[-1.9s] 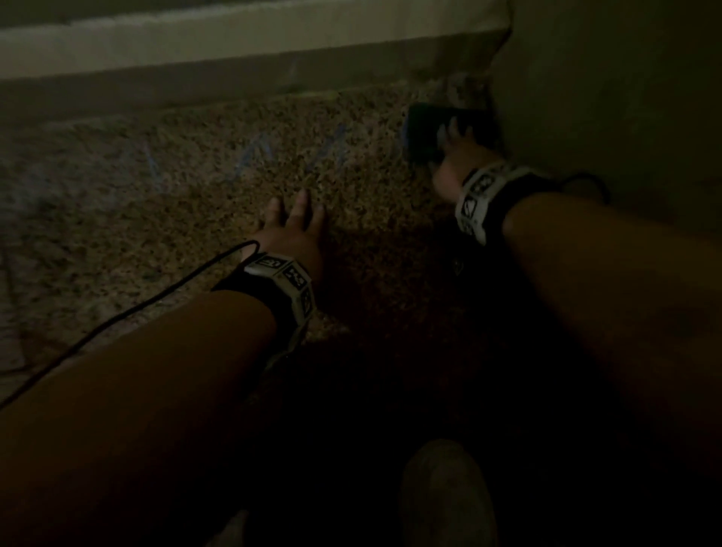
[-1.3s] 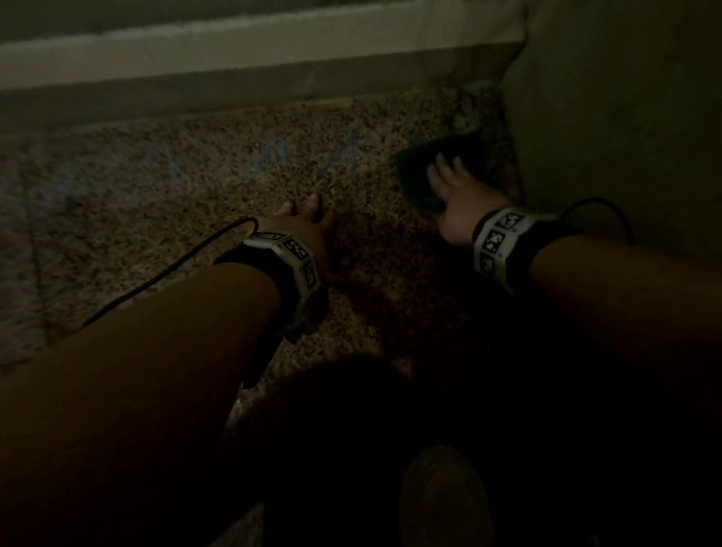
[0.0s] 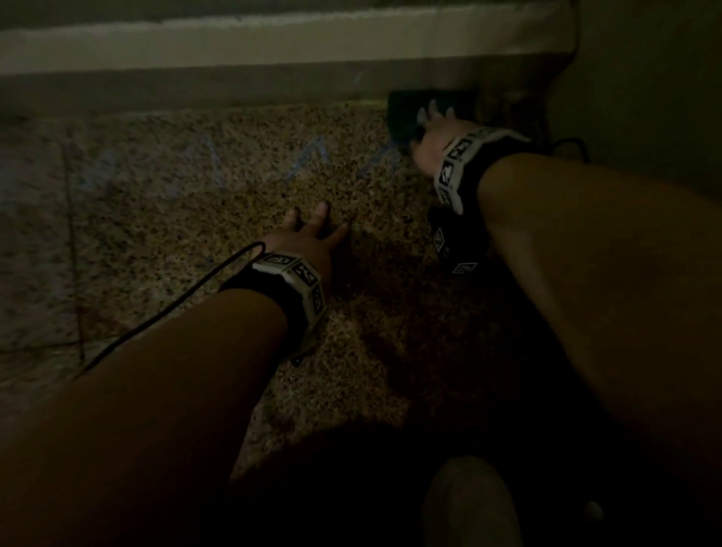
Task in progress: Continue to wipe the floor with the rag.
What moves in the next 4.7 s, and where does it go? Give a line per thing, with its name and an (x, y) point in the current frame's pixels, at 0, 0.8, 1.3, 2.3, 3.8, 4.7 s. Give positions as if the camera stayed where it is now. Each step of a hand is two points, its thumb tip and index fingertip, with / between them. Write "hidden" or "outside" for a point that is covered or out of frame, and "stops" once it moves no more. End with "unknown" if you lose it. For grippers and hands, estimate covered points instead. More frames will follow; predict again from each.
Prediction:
teal cleaning rag: (426, 116) (382, 118) (381, 195) (334, 161) (254, 158) (251, 160)
left hand: (319, 286)/(348, 227) (326, 290)/(344, 229) (305, 291)/(335, 238) (286, 282)/(318, 238) (191, 322)/(206, 245) (77, 293)/(92, 229)
right hand: (414, 141)/(423, 113) (370, 157)/(375, 114) (396, 235)/(370, 192) (341, 197)/(321, 157) (264, 207)/(249, 158) (243, 221)/(249, 160)

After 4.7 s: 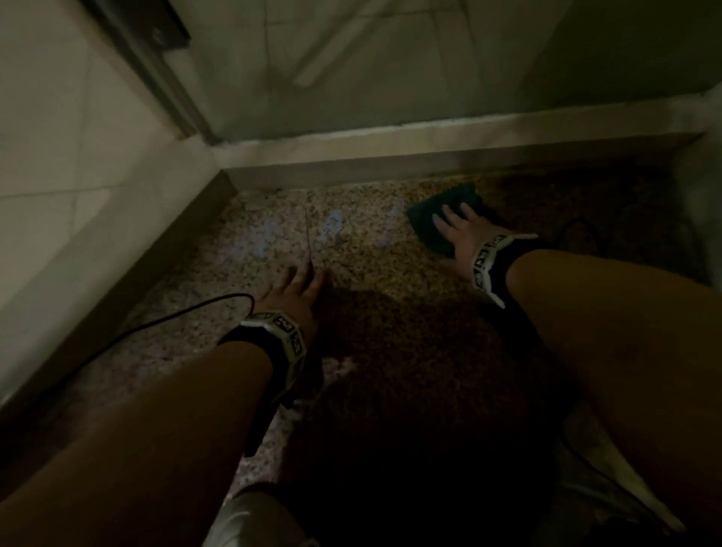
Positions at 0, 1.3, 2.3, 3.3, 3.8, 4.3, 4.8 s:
teal cleaning rag: (444, 217) (393, 242) (358, 232) (312, 208) (314, 256) (278, 206) (272, 258)
left hand: (317, 318)/(323, 269) (316, 311)/(334, 262) (293, 310)/(293, 266) (265, 322)/(276, 272) (260, 320)/(271, 276) (245, 331)/(258, 287) (203, 327)/(218, 284)
right hand: (437, 263)/(435, 216) (412, 274)/(372, 245) (376, 264)/(337, 235) (329, 240)/(296, 211) (334, 294)/(295, 262) (282, 244)/(263, 209) (294, 287)/(256, 263)

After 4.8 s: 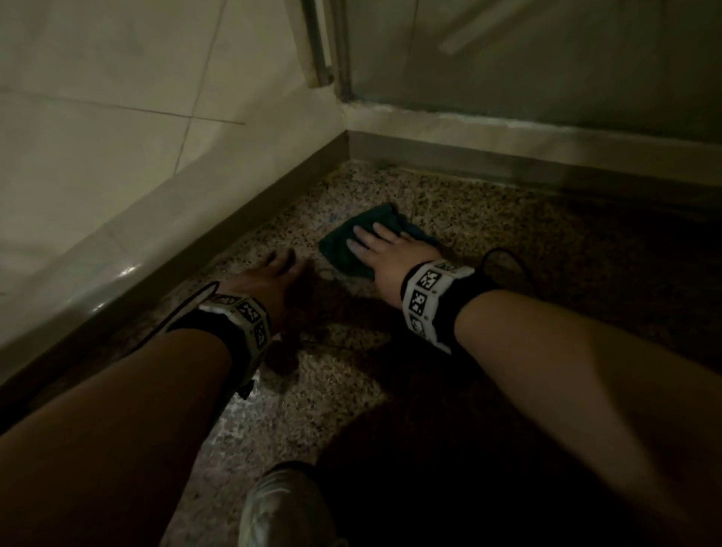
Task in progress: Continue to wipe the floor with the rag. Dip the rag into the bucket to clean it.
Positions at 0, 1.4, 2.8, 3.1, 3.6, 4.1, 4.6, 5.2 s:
teal cleaning rag: (367, 238) (323, 226) (391, 199) (455, 133) (530, 149) (540, 111) (514, 148) (520, 161)
left hand: (283, 291)/(305, 251) (237, 313)/(270, 270) (292, 236)/(294, 226) (366, 113)/(364, 111) (451, 125)/(453, 123) (524, 51)/(517, 39) (506, 72)/(488, 60) (499, 104)/(507, 76)
right hand: (383, 275)/(347, 239) (326, 276)/(301, 228) (395, 167)/(391, 184) (488, 76)/(452, 106) (562, 82)/(545, 117) (535, 91)/(532, 76) (530, 127)/(501, 110) (527, 115)/(506, 111)

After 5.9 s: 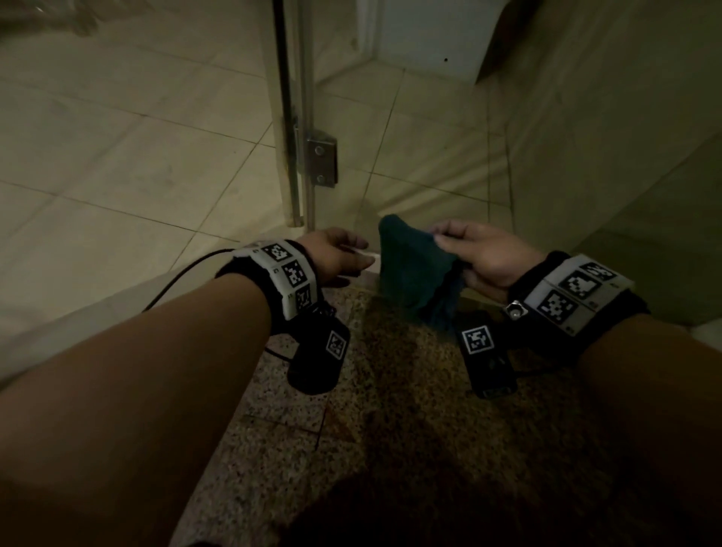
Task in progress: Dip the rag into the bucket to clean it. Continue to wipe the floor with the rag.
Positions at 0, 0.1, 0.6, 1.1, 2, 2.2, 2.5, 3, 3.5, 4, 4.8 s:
teal cleaning rag: (419, 271) (417, 266) (400, 288) (403, 249) (383, 268) (376, 283) (364, 303) (305, 342) (306, 340) (319, 297) (266, 334)
left hand: (368, 260)/(369, 246) (370, 268)/(370, 259) (379, 249)/(381, 232) (368, 218)/(386, 213) (364, 245)/(371, 238) (358, 256)/(346, 217) (341, 280)/(342, 271) (275, 303)/(263, 289) (307, 377)/(318, 340) (307, 317)/(325, 286) (246, 356)/(273, 321)
right hand: (430, 238)/(424, 236) (438, 229)/(434, 228) (437, 272)/(429, 277) (382, 278)/(386, 264) (426, 233)/(411, 254) (393, 278)/(396, 256) (377, 296)/(378, 294) (334, 312)/(341, 307) (353, 375)/(355, 336) stops

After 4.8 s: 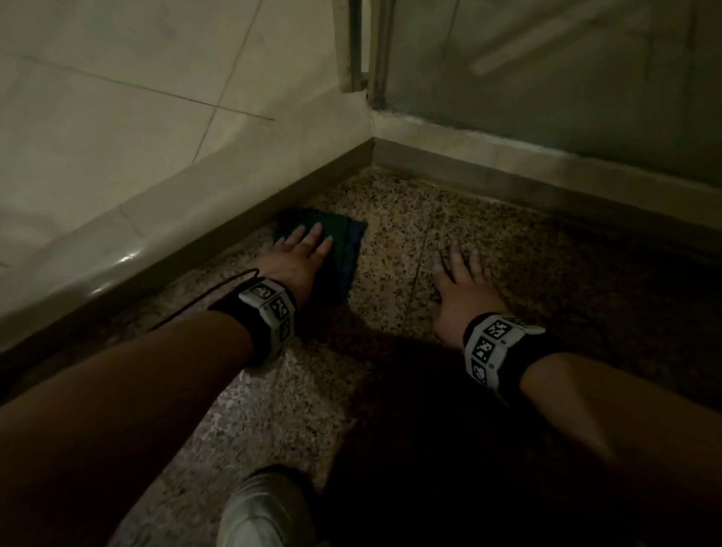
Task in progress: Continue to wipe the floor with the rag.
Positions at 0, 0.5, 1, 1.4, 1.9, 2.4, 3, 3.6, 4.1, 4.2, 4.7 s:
teal cleaning rag: (322, 248) (331, 231) (354, 239) (371, 213) (373, 269) (404, 213) (413, 253) (425, 257) (443, 246) (451, 227) (436, 283)
left hand: (301, 277)/(328, 231) (309, 269)/(339, 220) (325, 267)/(363, 223) (345, 246)/(380, 201) (346, 290)/(381, 255) (383, 229)/(414, 202) (389, 271)/(423, 241) (405, 282)/(434, 247) (417, 259)/(456, 229) (425, 253)/(461, 215) (406, 315)/(445, 279)
right hand: (435, 303)/(434, 251) (428, 300)/(432, 252) (434, 311)/(431, 254) (438, 307)/(429, 253) (457, 306)/(466, 255) (464, 306)/(464, 251) (466, 311)/(479, 251) (473, 312)/(488, 248) (476, 309)/(493, 250) (477, 308)/(494, 251) (486, 316)/(496, 257)

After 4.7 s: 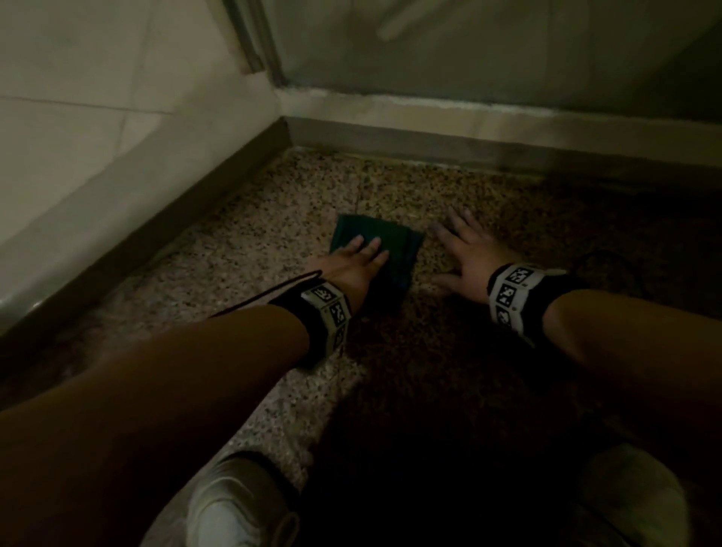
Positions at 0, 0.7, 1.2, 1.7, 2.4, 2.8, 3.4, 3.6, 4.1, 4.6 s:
teal cleaning rag: (376, 253) (405, 199) (395, 245) (422, 197) (425, 245) (460, 199) (447, 251) (459, 237) (476, 220) (493, 237)
left hand: (350, 288)/(384, 247) (388, 229)/(414, 186) (371, 272)/(403, 239) (407, 229)/(432, 186) (401, 270)/(439, 234) (446, 219)/(475, 191) (419, 277)/(458, 246) (439, 261)/(474, 225) (457, 244)/(487, 209) (470, 261)/(505, 225)
right hand: (426, 276)/(430, 218) (434, 274)/(446, 204) (451, 284)/(453, 215) (452, 281)/(458, 218) (474, 307)/(494, 241) (471, 308)/(490, 246) (511, 309)/(508, 252) (514, 316)/(509, 254) (516, 312)/(510, 253) (546, 323)/(547, 259)

